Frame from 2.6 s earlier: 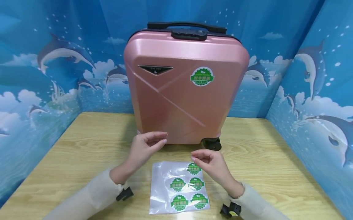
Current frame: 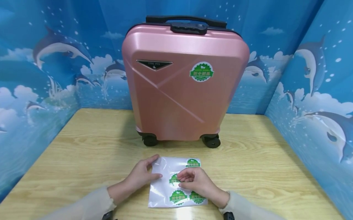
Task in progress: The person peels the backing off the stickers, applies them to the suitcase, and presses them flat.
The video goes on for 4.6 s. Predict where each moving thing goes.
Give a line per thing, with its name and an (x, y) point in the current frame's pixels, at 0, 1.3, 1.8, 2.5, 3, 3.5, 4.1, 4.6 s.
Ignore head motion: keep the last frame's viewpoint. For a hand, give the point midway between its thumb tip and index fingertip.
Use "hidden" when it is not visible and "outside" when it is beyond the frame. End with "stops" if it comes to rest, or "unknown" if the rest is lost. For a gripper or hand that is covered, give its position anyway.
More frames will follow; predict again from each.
round green and white sticker: (176, 180) (177, 178) (179, 175) (182, 173) stops
left hand: (160, 165) (166, 180) (167, 176) (171, 174) (172, 175) stops
right hand: (177, 182) (177, 180) (176, 169) (175, 176) stops

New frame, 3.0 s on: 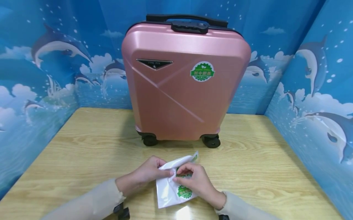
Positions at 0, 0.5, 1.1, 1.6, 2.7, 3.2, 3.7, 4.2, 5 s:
glossy white sticker sheet: (177, 178) (177, 179) (177, 177) (178, 177) (177, 173) (175, 171) (174, 172) (174, 172) (173, 184)
round green and white sticker: (182, 174) (182, 174) (182, 173) (181, 172) (181, 170) (182, 171) (184, 171) (187, 166) (183, 163)
left hand: (172, 175) (172, 175) (172, 174) (174, 174) (164, 165) (163, 160) (163, 158) (162, 159) (161, 155)
right hand: (174, 177) (175, 178) (174, 177) (175, 176) (182, 175) (186, 174) (188, 173) (193, 169) (190, 165)

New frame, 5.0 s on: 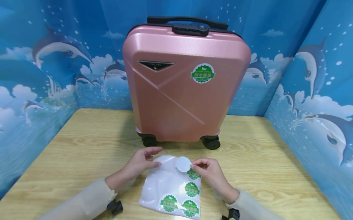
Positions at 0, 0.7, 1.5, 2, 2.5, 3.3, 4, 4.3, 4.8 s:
glossy white sticker sheet: (173, 185) (175, 192) stops
round green and white sticker: (183, 164) (181, 150) (184, 137) (185, 135) (186, 137) (191, 137) (189, 134) (189, 130) (188, 126)
left hand: (161, 156) (171, 146) (184, 142) (186, 137) (187, 137) (187, 137) (184, 133) (182, 128) (182, 124)
right hand: (190, 167) (189, 153) (190, 141) (188, 142) (188, 144) (187, 144) (197, 136) (198, 132) (197, 128)

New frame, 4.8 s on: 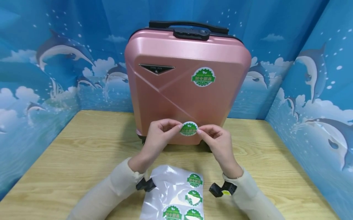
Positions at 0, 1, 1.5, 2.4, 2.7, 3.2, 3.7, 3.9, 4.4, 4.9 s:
round green and white sticker: (189, 129) (197, 112) (197, 106) (199, 98) stops
left hand: (182, 126) (186, 113) (186, 107) (190, 101) (189, 101) (191, 101) (190, 99) stops
right hand: (197, 130) (207, 114) (207, 108) (209, 99) (209, 99) (209, 99) stops

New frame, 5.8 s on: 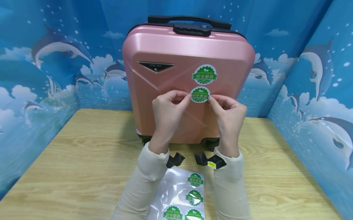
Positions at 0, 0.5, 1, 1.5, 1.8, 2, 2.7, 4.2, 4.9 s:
left hand: (189, 95) (193, 93) (197, 94) (200, 94) (202, 95) (203, 94) (207, 95) (198, 115) (183, 139)
right hand: (210, 95) (210, 95) (210, 96) (210, 95) (210, 95) (210, 95) (210, 98) (192, 141) (188, 159)

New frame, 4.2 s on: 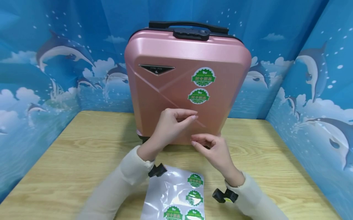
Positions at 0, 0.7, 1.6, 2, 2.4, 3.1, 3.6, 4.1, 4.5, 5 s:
glossy white sticker sheet: (175, 196) (175, 196) (175, 196) (175, 196) (175, 196) (175, 196) (179, 192) (187, 191) (185, 181) (181, 173)
left hand: (197, 116) (183, 140) (164, 168) (159, 181) (155, 196) (145, 197) (151, 192) (159, 188) (159, 177) (158, 168)
right hand: (192, 141) (187, 159) (183, 173) (180, 180) (180, 183) stops

